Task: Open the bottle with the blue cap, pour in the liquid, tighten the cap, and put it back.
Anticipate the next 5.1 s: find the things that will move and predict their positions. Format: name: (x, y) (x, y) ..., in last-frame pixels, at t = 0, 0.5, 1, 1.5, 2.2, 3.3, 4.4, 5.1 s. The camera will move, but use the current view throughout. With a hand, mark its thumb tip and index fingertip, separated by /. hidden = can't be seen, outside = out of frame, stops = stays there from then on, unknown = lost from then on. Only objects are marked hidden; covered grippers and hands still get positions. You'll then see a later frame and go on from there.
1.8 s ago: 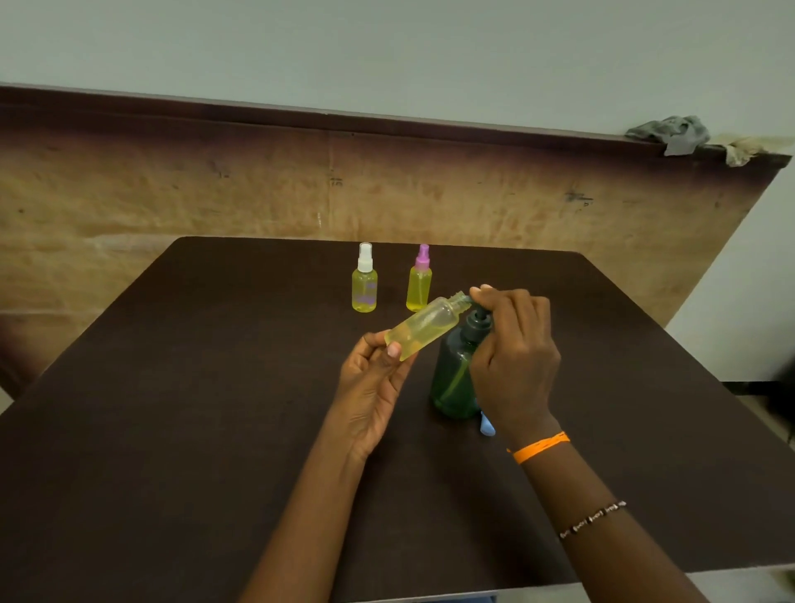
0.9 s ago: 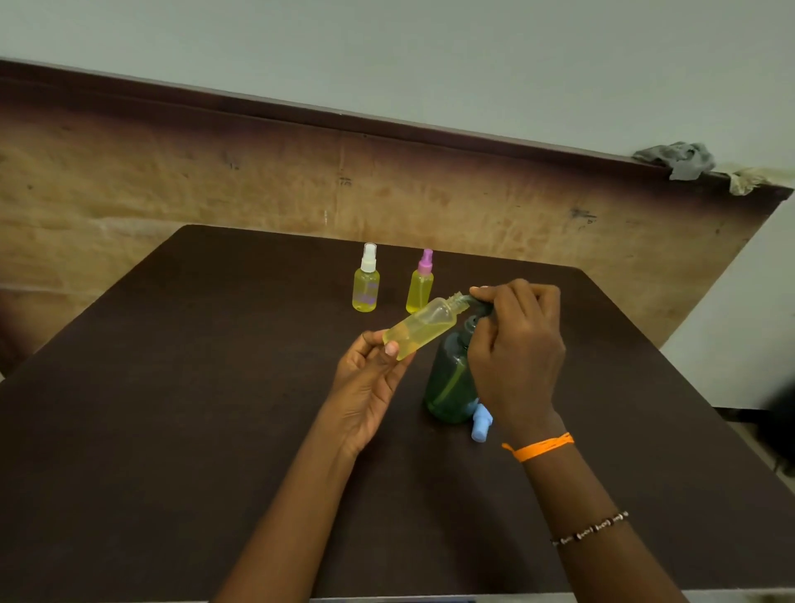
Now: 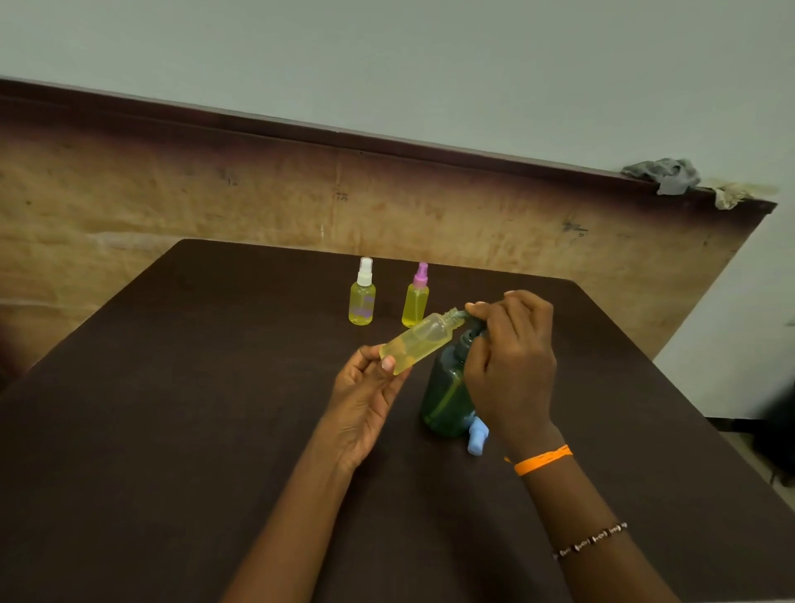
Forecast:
right hand: (492, 325)/(476, 306) (490, 322)/(474, 310) (493, 323)/(473, 309) (487, 324)/(472, 311) (480, 344)/(477, 310) (497, 339)/(479, 311) (496, 325)/(478, 314) (493, 342)/(478, 313)

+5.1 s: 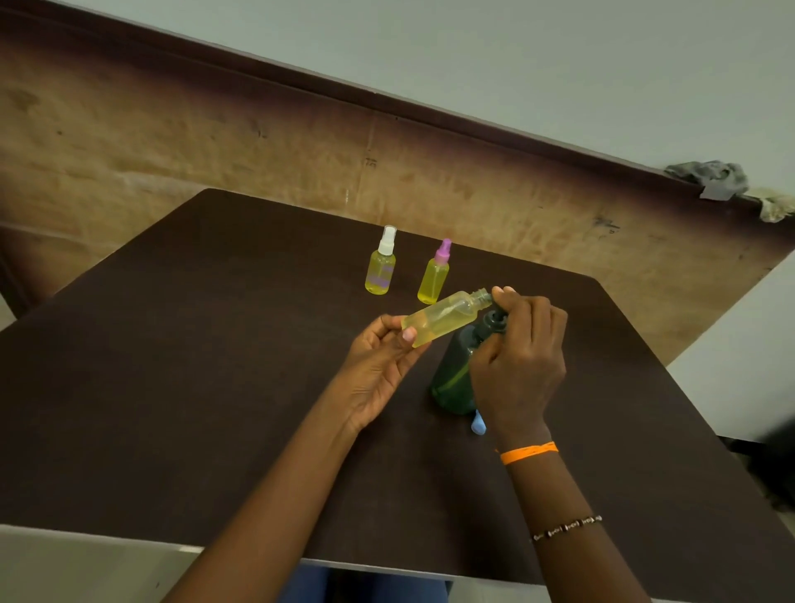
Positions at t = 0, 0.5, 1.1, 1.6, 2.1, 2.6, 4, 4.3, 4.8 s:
small clear plastic bottle: (441, 317) (443, 319) (440, 319) (440, 318) (439, 318) (441, 320) (442, 320) (437, 319) (417, 308)
left hand: (412, 327)/(406, 322) (415, 327)/(409, 322) (412, 329)/(406, 323) (424, 331)/(407, 325) (423, 327)/(406, 325) (413, 329)/(409, 323) (412, 329)/(418, 322) (405, 323)/(420, 313) (393, 318)/(417, 320)
right hand: (511, 324)/(500, 293) (517, 324)/(501, 292) (508, 334)/(495, 293) (507, 330)/(496, 292) (501, 341)/(494, 293) (510, 321)/(496, 293) (512, 293)/(500, 304) (517, 315)/(500, 290) (542, 386)/(530, 362)

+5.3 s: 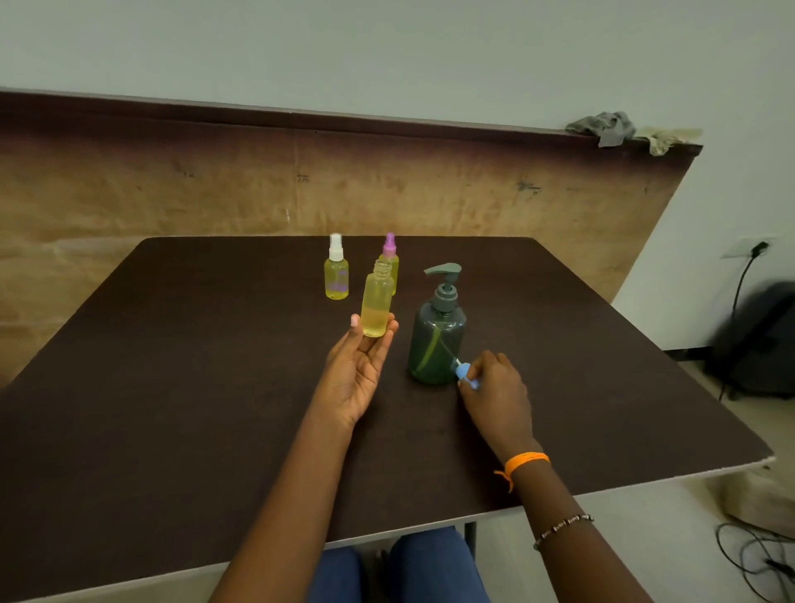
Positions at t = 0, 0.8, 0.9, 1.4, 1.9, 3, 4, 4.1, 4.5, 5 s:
small clear plastic bottle: (376, 301) (378, 302) (378, 301) (375, 302) (375, 298) (376, 297) (357, 295) (352, 301) (294, 302) (275, 283)
blue spray cap with dip tube: (466, 374) (449, 215) (439, 218) (423, 204) (386, 251) (392, 253) (351, 229) (347, 238) (299, 258) (270, 252)
left hand: (357, 316)/(380, 312) (357, 317)/(379, 313) (357, 316)/(379, 313) (354, 317)/(376, 314) (356, 314)/(376, 309) (363, 309)/(379, 309) (370, 316)/(375, 293) (364, 321)/(367, 297) (304, 328)/(298, 295) (247, 318)/(248, 295)
right hand: (464, 377)/(471, 376) (465, 216)/(452, 211) (454, 218)/(440, 213) (438, 203)/(424, 199) (401, 256)/(380, 248) (374, 258)/(395, 249) (349, 239)/(337, 240) (344, 245)/(336, 255) (290, 312)/(294, 293) (269, 290)/(281, 278)

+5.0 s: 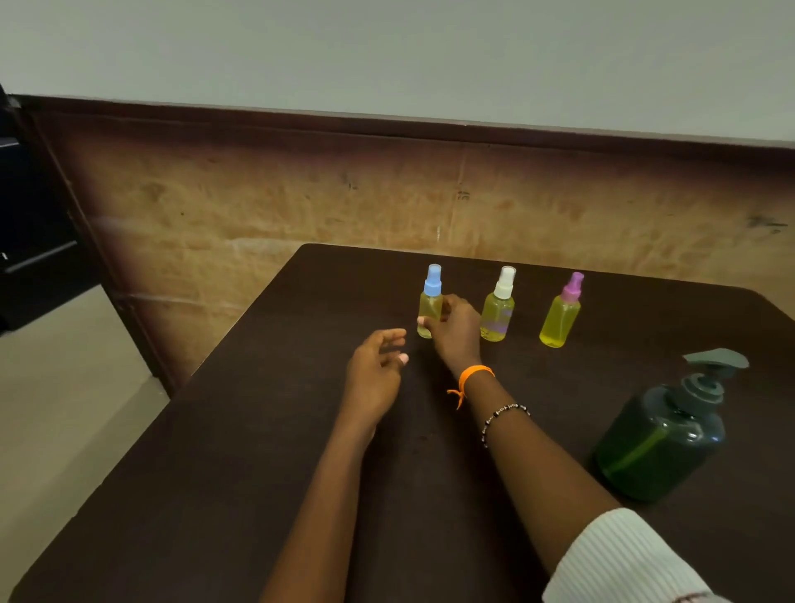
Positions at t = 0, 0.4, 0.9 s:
left hand: (401, 354)/(404, 327) (406, 355)/(412, 331) (561, 443)/(571, 412)
right hand: (420, 320)/(433, 307) (426, 323)/(450, 304) (627, 485)/(635, 472)

